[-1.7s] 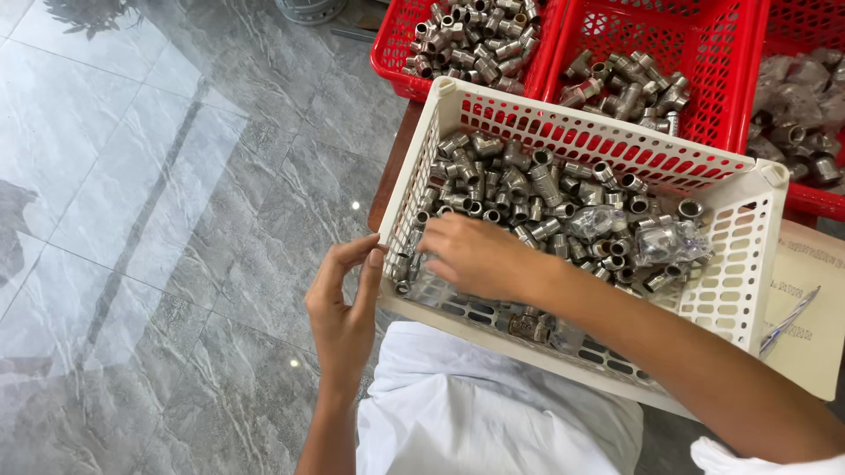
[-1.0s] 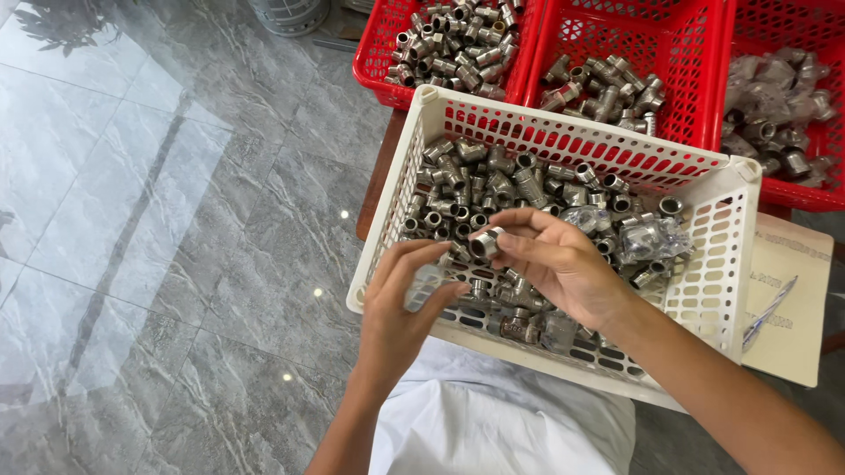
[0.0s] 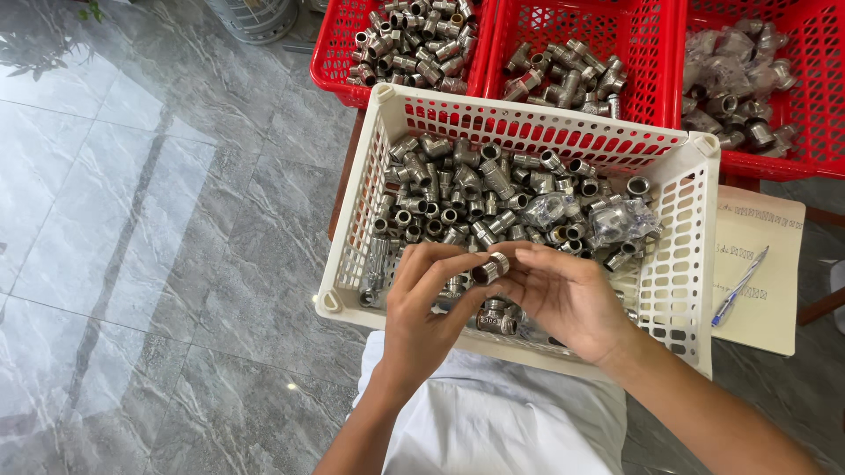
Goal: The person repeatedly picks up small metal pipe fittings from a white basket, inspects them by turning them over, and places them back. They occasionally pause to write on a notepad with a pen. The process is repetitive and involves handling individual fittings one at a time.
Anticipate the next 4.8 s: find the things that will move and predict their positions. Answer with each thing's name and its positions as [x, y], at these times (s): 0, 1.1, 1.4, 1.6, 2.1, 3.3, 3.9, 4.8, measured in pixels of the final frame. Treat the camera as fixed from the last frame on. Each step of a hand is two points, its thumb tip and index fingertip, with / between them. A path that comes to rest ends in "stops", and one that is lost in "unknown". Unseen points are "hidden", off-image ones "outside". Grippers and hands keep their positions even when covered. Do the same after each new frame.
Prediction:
short threaded metal pipe fitting: [492, 268] [483, 279] [483, 278] [492, 278] [488, 272] [487, 292] hidden hidden
blue and clear ballpoint pen: [739, 286] [739, 286] [739, 286] [739, 286] [739, 286] [739, 286] [739, 286] outside
left hand: [495, 282]/[487, 256] [481, 278]/[483, 258] [494, 287]/[485, 261] [500, 292]/[488, 263] [483, 280]/[478, 253] [467, 268]/[502, 269] [464, 4]/outside [715, 375]/[732, 335]
right hand: [523, 253]/[494, 244] [547, 266]/[515, 256] [531, 260]/[497, 254] [513, 259]/[475, 260] [533, 273]/[501, 266] [497, 309]/[487, 277] [648, 299]/[657, 265] [825, 245]/[827, 229]

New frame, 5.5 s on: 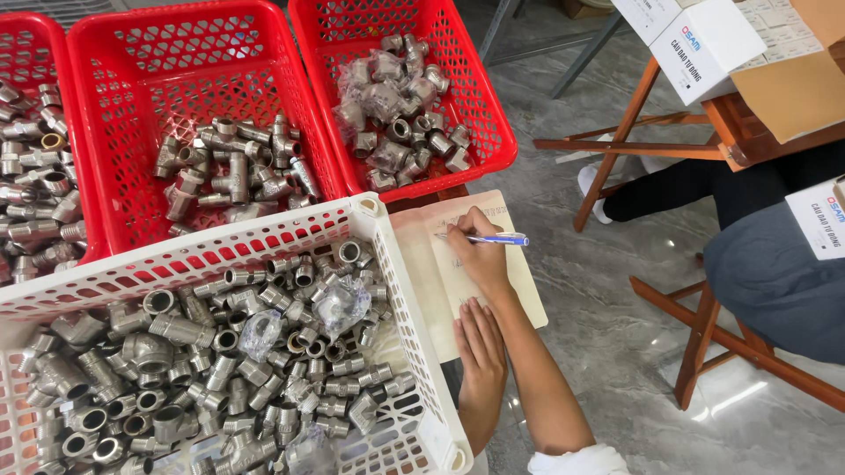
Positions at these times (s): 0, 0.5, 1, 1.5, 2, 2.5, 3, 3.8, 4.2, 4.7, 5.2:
blue and clear ballpoint pen: [486, 239] [492, 234] [489, 235] [507, 229] [463, 257] [451, 271] [447, 279] [441, 291] stops
left hand: [494, 340]/[487, 306] [493, 340]/[487, 306] [493, 341]/[485, 307] [495, 340]/[488, 307] [493, 358]/[485, 320] outside/[515, 421] outside outside outside/[216, 460] outside/[195, 449] outside
right hand: [453, 227]/[469, 239] [463, 228]/[477, 238] [456, 226]/[472, 237] [469, 221]/[488, 232] [456, 227]/[445, 224] [461, 256]/[433, 234] [343, 355]/[318, 344] [251, 470]/[222, 422] outside/[232, 461] outside/[223, 458] outside/[249, 435]

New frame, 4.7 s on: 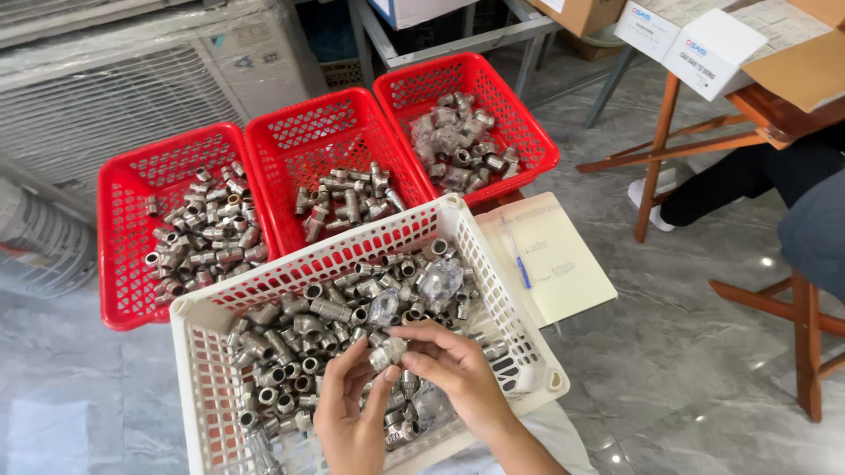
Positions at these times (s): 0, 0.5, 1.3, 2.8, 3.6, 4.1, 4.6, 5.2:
shiny hex-collar metal pipe fitting: [387, 352] [395, 359] [386, 350] [358, 326] [363, 330] [368, 317] [362, 324] [363, 328]
left hand: [394, 372]/[367, 339] [398, 372]/[380, 347] [379, 370]/[370, 341] [372, 347]/[361, 294] [343, 323]/[376, 308] [366, 335]/[361, 302] [359, 337]/[355, 304] [352, 334]/[376, 332]
right hand: [403, 358]/[390, 333] [413, 359]/[398, 334] [421, 364]/[408, 328] [366, 334]/[350, 312] [361, 346]/[349, 320] [369, 332]/[364, 306] [377, 337]/[363, 310] [365, 337]/[358, 313]

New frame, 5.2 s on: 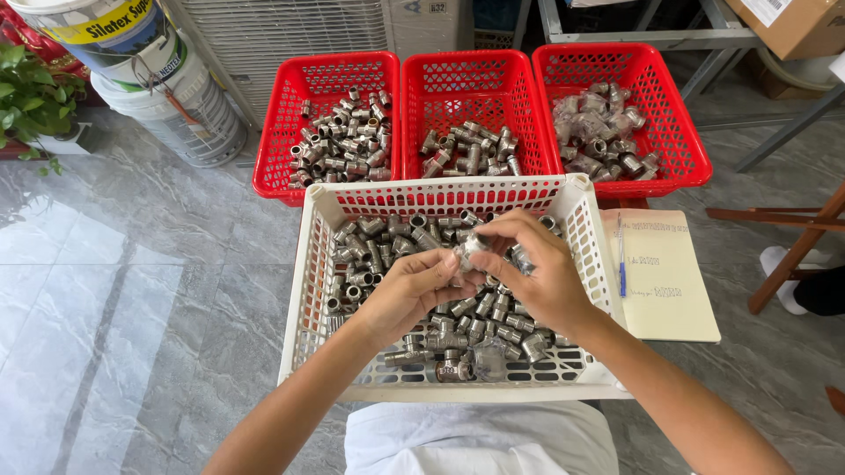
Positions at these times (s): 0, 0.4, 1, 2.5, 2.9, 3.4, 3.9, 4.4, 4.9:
shiny hex-collar metal pipe fitting: [470, 252] [477, 255] [480, 253] [448, 238] hidden hidden hidden hidden hidden
left hand: [457, 254]/[474, 264] [467, 247]/[486, 279] [482, 268]/[486, 274] [442, 229]/[450, 217] [334, 84]/[323, 78] [405, 290]/[414, 281] [401, 321]/[402, 303] [446, 307]/[443, 279] [463, 309]/[459, 289]
right hand: [474, 256]/[474, 234] [490, 242]/[471, 261] [490, 255]/[473, 235] [481, 283]/[482, 262] [518, 281]/[516, 259] [493, 278]/[484, 272] [431, 296]/[429, 290] [461, 291]/[443, 281] [467, 290]/[445, 281]

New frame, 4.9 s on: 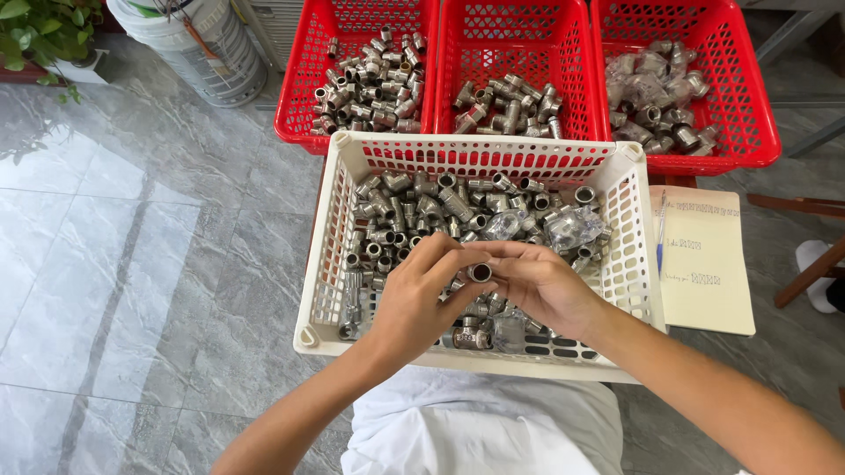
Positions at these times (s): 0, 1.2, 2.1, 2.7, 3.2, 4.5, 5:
small silver pipe coupling: [481, 272] [476, 267] [486, 280] [489, 266] [488, 268] [493, 281] [494, 286]
left hand: [488, 281]/[488, 260] [474, 279]/[476, 254] [478, 267]/[499, 269] [479, 271]/[499, 274] [476, 262]/[489, 270] [491, 287]/[494, 286] [479, 276]/[482, 263]
right hand: [492, 261]/[469, 248] [499, 289]/[486, 256] [481, 290]/[475, 258] [481, 280]/[486, 261] [476, 295]/[475, 248] [491, 270]/[490, 257] [501, 286]/[492, 275]

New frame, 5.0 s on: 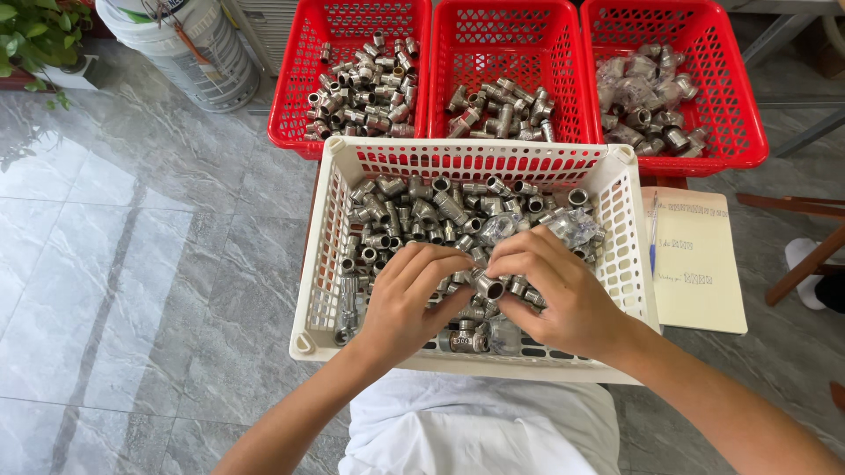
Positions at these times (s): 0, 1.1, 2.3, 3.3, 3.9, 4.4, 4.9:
silver hex pipe fitting: hidden hidden hidden [550, 252] [537, 251] [536, 263] [536, 264]
left hand: [473, 277]/[475, 263] [410, 164]/[394, 154] [498, 322]/[491, 298] [514, 304]/[515, 256] [541, 284]/[530, 235] [537, 271]/[532, 239] [539, 271]/[539, 246]
right hand: [495, 287]/[485, 275] [576, 257]/[568, 246] [588, 313]/[586, 318] [548, 268]/[546, 247] [549, 263]/[540, 229] [535, 265]/[538, 226] [522, 268]/[532, 238]

